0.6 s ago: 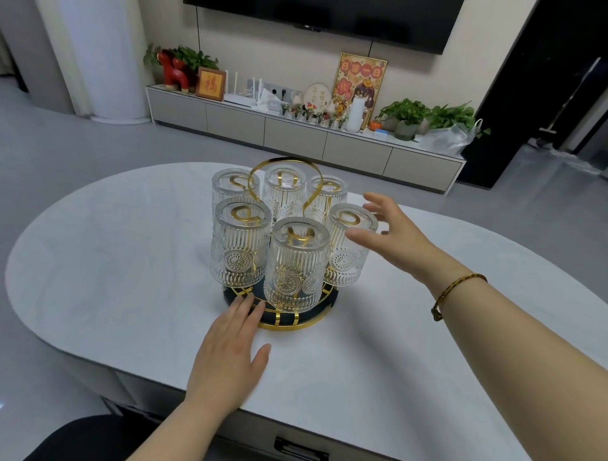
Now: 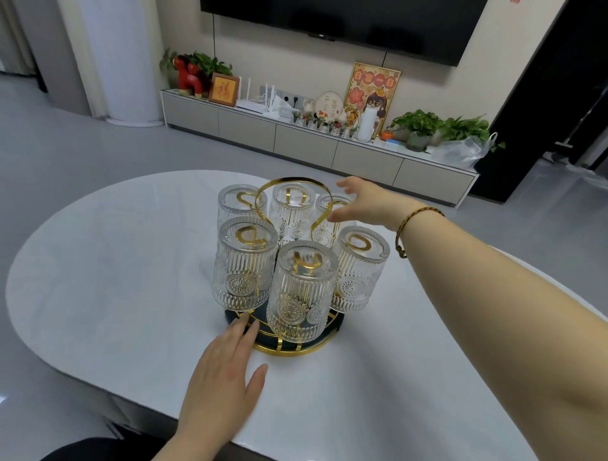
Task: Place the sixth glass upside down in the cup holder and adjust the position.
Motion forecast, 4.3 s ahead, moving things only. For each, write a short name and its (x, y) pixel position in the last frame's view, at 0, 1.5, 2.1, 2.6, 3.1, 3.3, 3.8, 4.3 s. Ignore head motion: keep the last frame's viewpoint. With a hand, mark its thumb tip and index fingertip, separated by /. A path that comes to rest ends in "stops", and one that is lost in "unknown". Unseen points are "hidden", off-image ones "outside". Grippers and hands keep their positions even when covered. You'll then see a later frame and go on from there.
left hand: (266, 355)/(254, 338) (266, 380)/(254, 338) (260, 335)/(257, 325) (260, 332)/(256, 328) (270, 401)/(259, 344) (275, 385)/(262, 329) (278, 400)/(263, 344) (281, 403)/(268, 346)
right hand: (324, 217)/(333, 184) (325, 189)/(323, 167) (285, 212)/(284, 179) (290, 204)/(293, 172) (248, 147)/(256, 120) (215, 205)/(222, 171) (225, 215)/(234, 186) (226, 217)/(232, 184)

